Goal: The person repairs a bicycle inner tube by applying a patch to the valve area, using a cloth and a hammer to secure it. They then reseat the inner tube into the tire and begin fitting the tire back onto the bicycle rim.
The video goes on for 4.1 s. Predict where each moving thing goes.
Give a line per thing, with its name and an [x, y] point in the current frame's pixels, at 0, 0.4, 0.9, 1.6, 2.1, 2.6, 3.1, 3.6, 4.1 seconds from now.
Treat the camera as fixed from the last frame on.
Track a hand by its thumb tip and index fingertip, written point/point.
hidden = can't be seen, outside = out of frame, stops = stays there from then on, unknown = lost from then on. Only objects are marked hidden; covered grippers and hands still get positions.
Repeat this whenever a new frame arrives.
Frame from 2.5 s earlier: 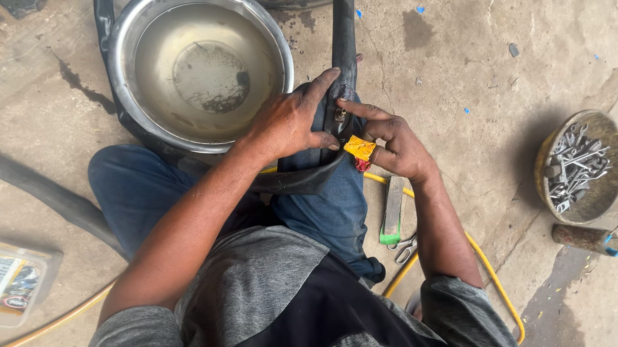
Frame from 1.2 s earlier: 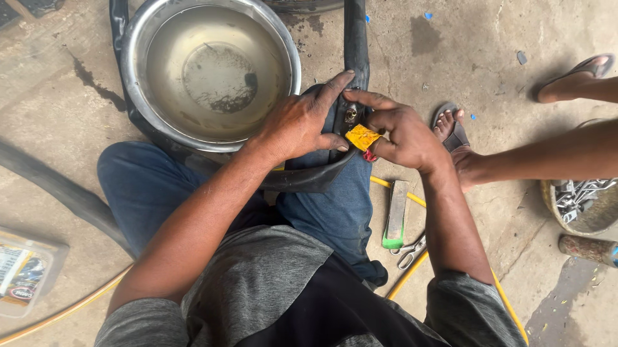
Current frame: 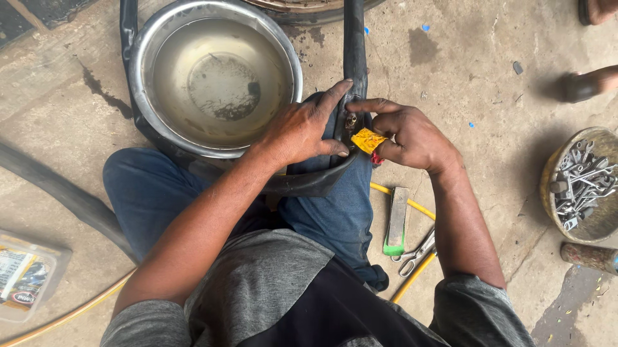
yellow and red glue tube: [369, 144] [363, 150] [390, 154] [375, 156] [363, 156] [375, 151] [373, 157] [466, 134] [400, 136]
left hand: [344, 156]/[346, 78] [345, 158]/[347, 79] [346, 159]/[346, 78] [346, 158]/[346, 80] [342, 154]/[346, 79] [348, 156]/[350, 78] [348, 155]/[349, 77] [342, 145]/[334, 77] [329, 138]/[330, 142]
right hand: [381, 152]/[375, 144] [376, 157]/[371, 150] [386, 153]/[392, 157] [384, 164]/[379, 156] [379, 167]/[376, 157] [392, 159]/[386, 153] [382, 167]/[382, 157] [464, 133]/[439, 122] [399, 134]/[388, 123]

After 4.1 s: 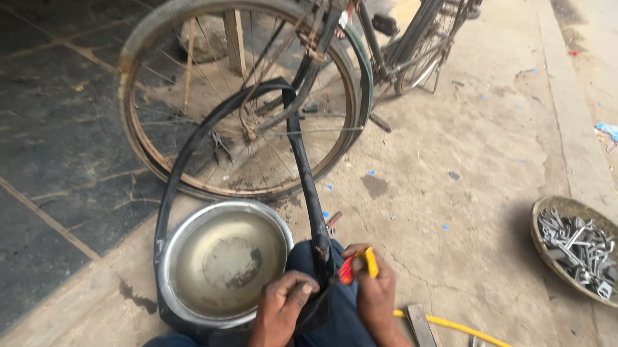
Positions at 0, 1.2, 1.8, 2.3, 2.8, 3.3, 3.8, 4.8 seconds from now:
yellow and red glue tube: [359, 265] [340, 306] [352, 228] [342, 232] [348, 228] [346, 229] [353, 234] [351, 264]
left hand: [308, 284]/[311, 287] [304, 312]/[305, 307] [292, 306]/[293, 305] [277, 317]/[279, 319] [278, 316]/[279, 317] [279, 318]/[280, 320] [280, 318]/[281, 320] outside
right hand: [357, 263]/[348, 258] [325, 309]/[326, 298] [346, 230]/[349, 230] [334, 233]/[336, 234] [340, 230]/[343, 227] [336, 234]/[336, 229] [348, 234]/[344, 232] [342, 259]/[329, 253]

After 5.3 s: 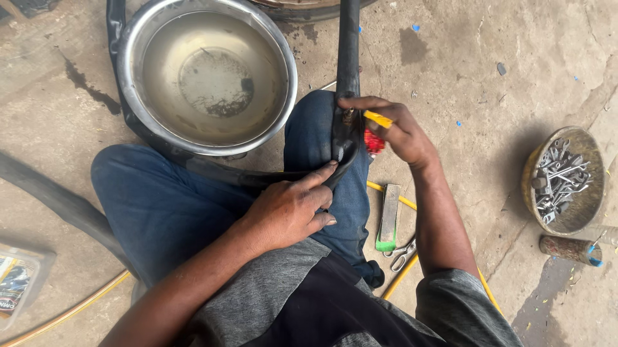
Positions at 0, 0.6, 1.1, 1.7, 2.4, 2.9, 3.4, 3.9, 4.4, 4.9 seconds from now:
yellow and red glue tube: [376, 129] [381, 129] [374, 139] [443, 142] [363, 164] [336, 159] [331, 160] [324, 152] [42, 165] outside
left hand: [331, 222]/[316, 209] [332, 223]/[316, 210] [330, 221]/[315, 208] [311, 165]/[313, 158] [317, 151]/[321, 150] [284, 139]/[299, 150] [292, 158]/[300, 147] [289, 139]/[304, 134] [31, 197]/[45, 184] [6, 257]/[22, 247]
right hand: [371, 124]/[349, 109] [374, 125]/[360, 119] [373, 134]/[362, 133] [436, 133]/[418, 134] [337, 159]/[351, 146] [318, 150]/[324, 146] [311, 153]/[317, 145] [300, 151]/[315, 132] [263, 192]/[268, 164] [244, 223]/[240, 206]

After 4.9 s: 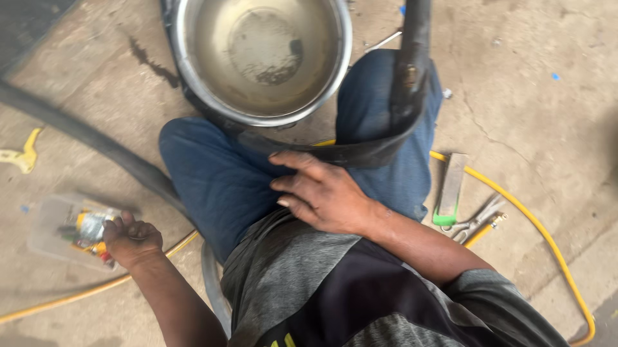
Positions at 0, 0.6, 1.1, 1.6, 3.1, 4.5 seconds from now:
black bicycle inner tube with valve: [412, 66] [412, 66] [412, 66] [411, 63] [395, 50] [391, 26]
dark gray rubber patch: hidden [291, 179] [382, 149] [484, 223] [458, 145] [515, 85]
left hand: [102, 218]/[113, 211] [288, 136]/[290, 123] [308, 139]/[306, 116] [393, 100]/[369, 40] [393, 117]/[364, 14] [386, 71]/[342, 9]
right hand: [284, 203]/[279, 186] [291, 195]/[299, 178] [398, 163]/[410, 167] [477, 222]/[519, 224] [474, 155]/[484, 156] [529, 69]/[529, 82]

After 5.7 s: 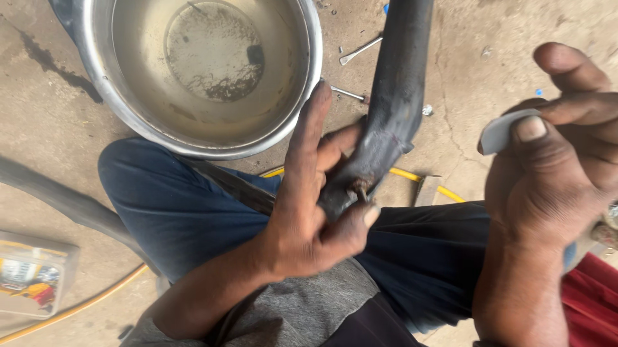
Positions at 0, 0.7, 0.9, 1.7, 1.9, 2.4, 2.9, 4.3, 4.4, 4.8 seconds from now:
black bicycle inner tube with valve: [383, 145] [390, 113] [391, 125] [390, 125] [391, 122] [382, 121] [390, 129] [370, 118] [367, 107] [349, 71]
dark gray rubber patch: [504, 131] [465, 176] [396, 180] [381, 169] [376, 162] [369, 152] [373, 155] hidden hidden hidden
left hand: [359, 212]/[303, 105] [375, 231]/[313, 119] [383, 221]/[325, 110] [379, 202]/[321, 91] [359, 173]/[319, 94] [350, 159]/[313, 85] [355, 162]/[316, 92] [368, 166]/[328, 89] [361, 158]/[322, 88] [352, 136]/[337, 89]
right hand: [521, 120]/[532, 124] [476, 166]/[475, 166] [431, 164]/[446, 154] [402, 161]/[415, 154] [398, 154]/[407, 149] [409, 170]/[394, 161] [382, 154]/[368, 147] [348, 135]/[344, 126] [363, 104]/[349, 117] [517, 65]/[509, 43]

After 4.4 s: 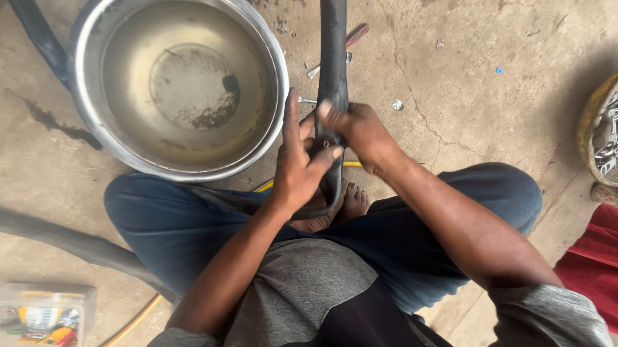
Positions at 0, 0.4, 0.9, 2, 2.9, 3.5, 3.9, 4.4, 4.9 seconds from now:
black bicycle inner tube with valve: [331, 106] [315, 80] [305, 78] stops
left hand: [335, 151]/[288, 97] [331, 138]/[308, 99] [298, 190]/[298, 165] [316, 178]/[325, 154] [302, 170]/[308, 147] [296, 153]/[299, 136] [301, 158]/[305, 142] [309, 158]/[314, 141] [337, 201]/[336, 169]
right hand: [327, 104]/[320, 119] [441, 45]/[433, 29] [457, 47]/[455, 26] [373, 294]/[360, 278] [391, 246]/[380, 246] [363, 312]/[362, 305] [374, 302]/[369, 282] [360, 286]/[358, 264] [350, 261]/[353, 247]

